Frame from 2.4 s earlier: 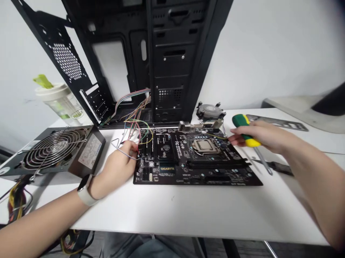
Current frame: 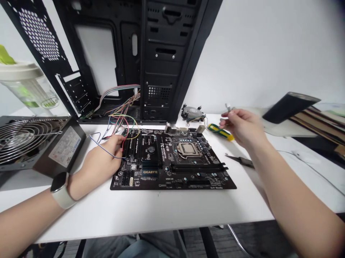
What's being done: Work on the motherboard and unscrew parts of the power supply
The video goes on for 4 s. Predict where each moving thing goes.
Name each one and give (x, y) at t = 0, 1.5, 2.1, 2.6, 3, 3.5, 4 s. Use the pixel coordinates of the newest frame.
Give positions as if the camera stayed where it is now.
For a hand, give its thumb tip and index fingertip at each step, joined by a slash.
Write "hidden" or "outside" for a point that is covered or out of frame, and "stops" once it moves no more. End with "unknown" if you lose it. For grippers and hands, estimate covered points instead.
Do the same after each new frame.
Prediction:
thin white cable: (288, 153) (255, 145) stops
right hand: (222, 110)/(218, 113) (195, 133)/(191, 128) (180, 145)/(175, 144) (159, 152)/(152, 153) stops

